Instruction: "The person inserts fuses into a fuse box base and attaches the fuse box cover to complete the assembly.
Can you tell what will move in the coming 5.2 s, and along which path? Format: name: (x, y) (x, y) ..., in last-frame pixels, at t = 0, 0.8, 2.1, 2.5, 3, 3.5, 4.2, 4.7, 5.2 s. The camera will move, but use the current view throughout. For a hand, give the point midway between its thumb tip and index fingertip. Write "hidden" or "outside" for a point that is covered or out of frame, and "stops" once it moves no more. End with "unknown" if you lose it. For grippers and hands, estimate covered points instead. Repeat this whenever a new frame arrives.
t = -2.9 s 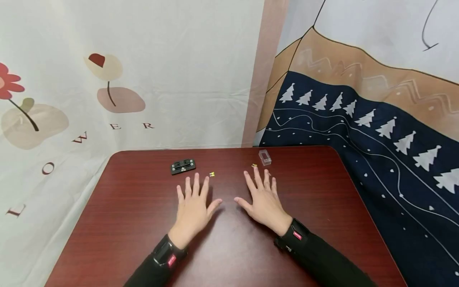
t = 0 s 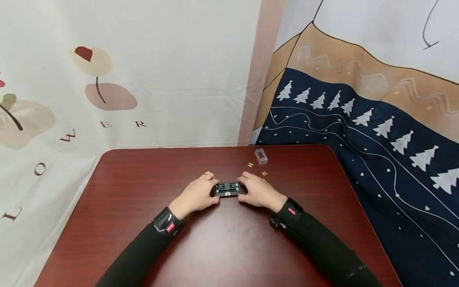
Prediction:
brown blade fuse: (265, 173) hidden (263, 173) (263, 173) (260, 169) hidden hidden hidden (230, 178)
right hand: (239, 190) (250, 178) (265, 174) (265, 174) (260, 171) (235, 175) (232, 180) stops

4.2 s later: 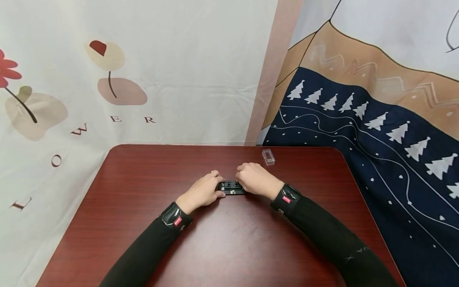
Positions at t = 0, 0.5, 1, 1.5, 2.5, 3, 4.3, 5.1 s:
yellow blade fuse: (257, 165) (257, 165) (257, 165) (257, 165) (256, 165) (256, 166) (247, 167) (238, 181)
right hand: (239, 182) (239, 182) (239, 179) (261, 160) (259, 166) (258, 168) (249, 167) (241, 184)

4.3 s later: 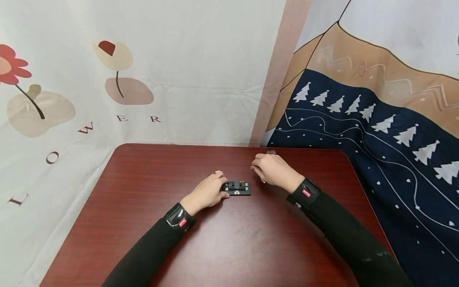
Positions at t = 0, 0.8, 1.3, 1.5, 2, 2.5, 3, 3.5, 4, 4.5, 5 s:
yellow blade fuse: (252, 168) (242, 183) stops
right hand: (254, 169) (245, 185) (244, 186) (243, 187) (243, 188) (244, 188) (254, 180) (268, 177) (265, 181) stops

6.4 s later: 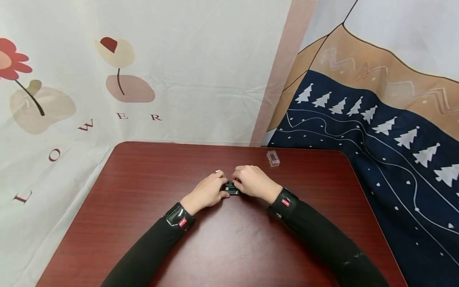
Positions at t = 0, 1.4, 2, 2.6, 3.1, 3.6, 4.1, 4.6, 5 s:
left hand: (230, 191) (230, 191) (230, 192) (230, 192) (231, 191) (232, 191) (231, 191) (229, 189) (218, 176)
right hand: (234, 182) (235, 183) (234, 184) (234, 184) (242, 177) (247, 186) (247, 191) stops

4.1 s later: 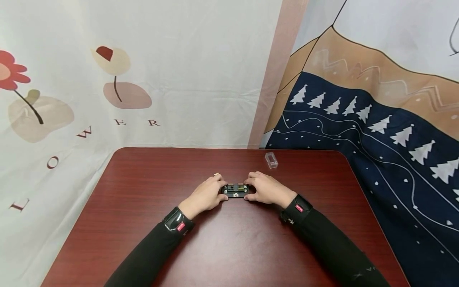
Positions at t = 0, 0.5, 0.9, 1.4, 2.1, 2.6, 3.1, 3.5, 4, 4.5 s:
left hand: (230, 193) (228, 192) (216, 179) (217, 173) (218, 175) (215, 174) (218, 176) (226, 181) (231, 187) (232, 189)

